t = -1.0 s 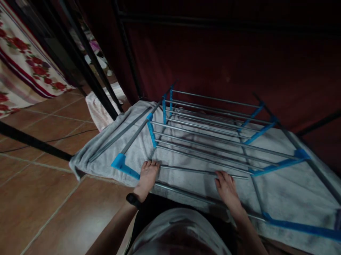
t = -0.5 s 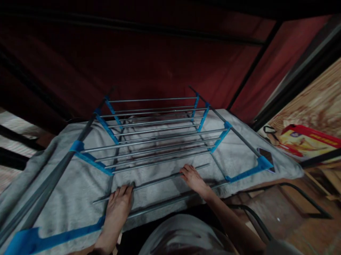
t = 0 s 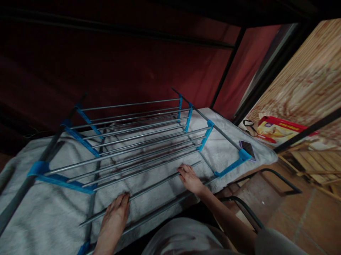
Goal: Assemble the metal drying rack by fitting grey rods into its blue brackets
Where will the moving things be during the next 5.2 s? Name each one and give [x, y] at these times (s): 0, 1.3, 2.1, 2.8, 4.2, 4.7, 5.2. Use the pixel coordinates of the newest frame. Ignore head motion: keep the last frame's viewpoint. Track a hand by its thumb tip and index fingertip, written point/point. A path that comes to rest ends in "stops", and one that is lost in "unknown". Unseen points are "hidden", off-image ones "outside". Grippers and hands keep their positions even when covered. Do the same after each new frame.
metal drying rack with blue brackets: [147, 152] [147, 152] [153, 146] [152, 147] [153, 148] [151, 150] [151, 155]
thin grey metal rod: [152, 186] [154, 183] [165, 181] [175, 194] [176, 193] [168, 201] [165, 205]
left hand: [126, 203]/[129, 196] [135, 195]/[138, 190] [143, 199]/[146, 190] [152, 211]/[154, 203] [152, 213]/[156, 205] [153, 212]/[158, 205] [159, 212]/[161, 209]
right hand: [180, 176]/[176, 172] [226, 183]/[225, 181] [220, 172]/[218, 169] [219, 174]/[218, 169] [219, 175]/[218, 170] [219, 182]/[220, 171] [211, 199]/[206, 196]

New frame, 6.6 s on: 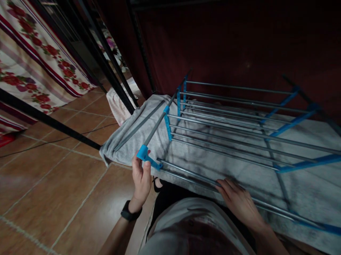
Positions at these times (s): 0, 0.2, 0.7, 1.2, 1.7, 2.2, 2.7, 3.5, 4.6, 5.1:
thin grey metal rod: [216, 183] [216, 184] [216, 184] [216, 191] [215, 186] [216, 188] [216, 188] [217, 188] [218, 182] [216, 182]
left hand: [146, 162]/[145, 153] [147, 160]/[150, 151] [159, 161]/[159, 161] [158, 159]/[157, 165] [158, 168]/[159, 163] [159, 167]/[160, 163] [159, 167]/[160, 164] [158, 168]/[160, 164] [156, 172]/[159, 166] [136, 152]/[137, 145]
right hand: [219, 190]/[216, 184] [219, 191]/[217, 186] [217, 190]/[218, 189] [216, 195]/[217, 194] [216, 191]/[218, 191] [216, 192]/[218, 192] [215, 192]/[217, 191] [215, 192]/[217, 193] [218, 187]/[218, 183] [218, 191]/[214, 181]

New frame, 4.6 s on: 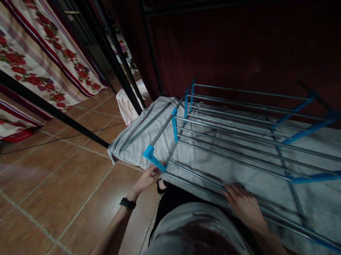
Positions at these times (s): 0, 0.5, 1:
left hand: [161, 173]/[165, 167] [142, 152]/[144, 145] [136, 144]/[135, 141]

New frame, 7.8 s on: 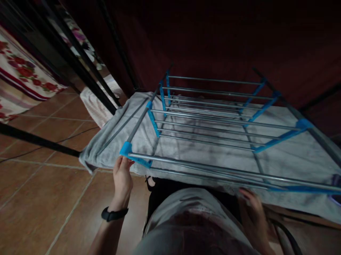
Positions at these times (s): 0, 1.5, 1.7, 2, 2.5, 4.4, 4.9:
metal drying rack with blue brackets: [205, 133] [207, 131] [208, 131] [208, 131] hidden [211, 126] [216, 123]
left hand: [124, 155]/[128, 156] [132, 153]/[141, 160] [131, 153]/[140, 160] [131, 153]/[138, 160] unknown
right hand: [236, 197]/[233, 186] [222, 183]/[219, 181] [224, 182]/[218, 180] [224, 180]/[218, 178] [231, 181]/[217, 178] [230, 180]/[227, 177] [311, 186]/[307, 178]

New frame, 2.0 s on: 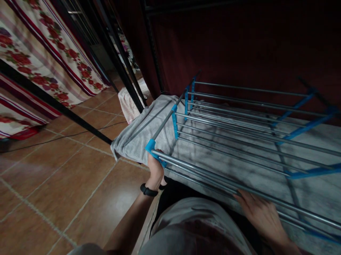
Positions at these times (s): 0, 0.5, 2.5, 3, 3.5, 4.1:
metal drying rack with blue brackets: [231, 141] hidden [236, 137] [242, 134] stops
right hand: [244, 200]/[236, 195] [252, 203]/[235, 195] [252, 201]/[248, 197] outside outside outside

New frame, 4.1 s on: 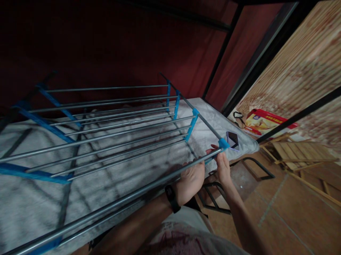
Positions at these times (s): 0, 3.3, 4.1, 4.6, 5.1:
metal drying rack with blue brackets: [136, 139] [132, 145] [133, 145] [134, 145] hidden
thin grey metal rod: [149, 193] [137, 197] [139, 194] [139, 195] [136, 199]
left hand: [200, 164]/[201, 164] outside/[18, 248] outside/[7, 254] outside/[9, 254] unknown
right hand: [219, 154]/[211, 150] [118, 213]/[110, 209] [119, 210]/[113, 206] [119, 210]/[116, 207] [125, 220]/[105, 225]

